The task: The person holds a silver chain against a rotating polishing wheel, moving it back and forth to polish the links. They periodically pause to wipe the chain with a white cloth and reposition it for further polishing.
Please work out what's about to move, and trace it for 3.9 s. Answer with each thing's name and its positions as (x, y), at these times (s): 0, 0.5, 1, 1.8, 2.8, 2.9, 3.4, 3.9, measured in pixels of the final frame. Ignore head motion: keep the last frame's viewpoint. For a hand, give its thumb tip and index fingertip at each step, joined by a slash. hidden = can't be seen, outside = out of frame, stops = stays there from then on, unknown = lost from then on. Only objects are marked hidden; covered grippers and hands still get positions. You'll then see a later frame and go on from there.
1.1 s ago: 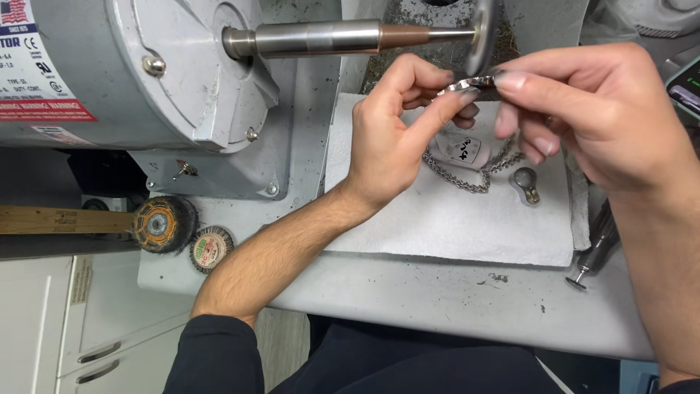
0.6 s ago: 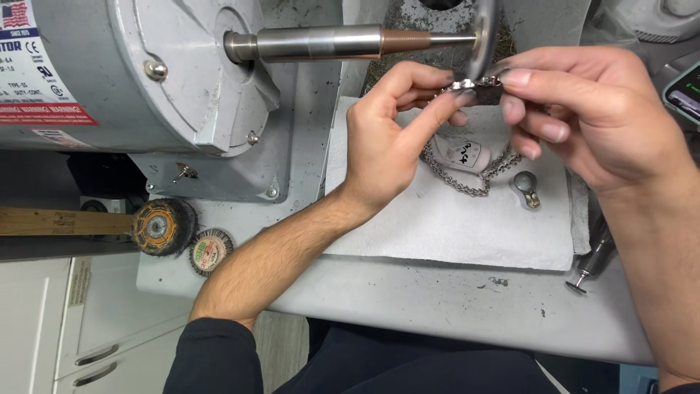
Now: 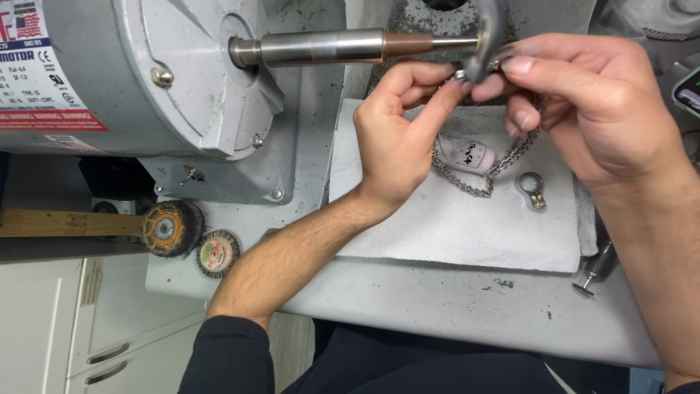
silver chain piece: (479, 71) (483, 73) (481, 72) (485, 99) (475, 74) stops
left hand: (457, 84)/(450, 75) (469, 88)/(454, 86) (463, 86)/(454, 81) (461, 119)/(456, 102) (460, 90)/(455, 95) (458, 89)/(453, 97) (456, 91)/(451, 91) (458, 89)/(450, 97)
right hand: (511, 65)/(489, 74) (517, 68)/(497, 83) (510, 66)/(496, 85) (538, 82)/(511, 79) (506, 67)/(489, 76) stops

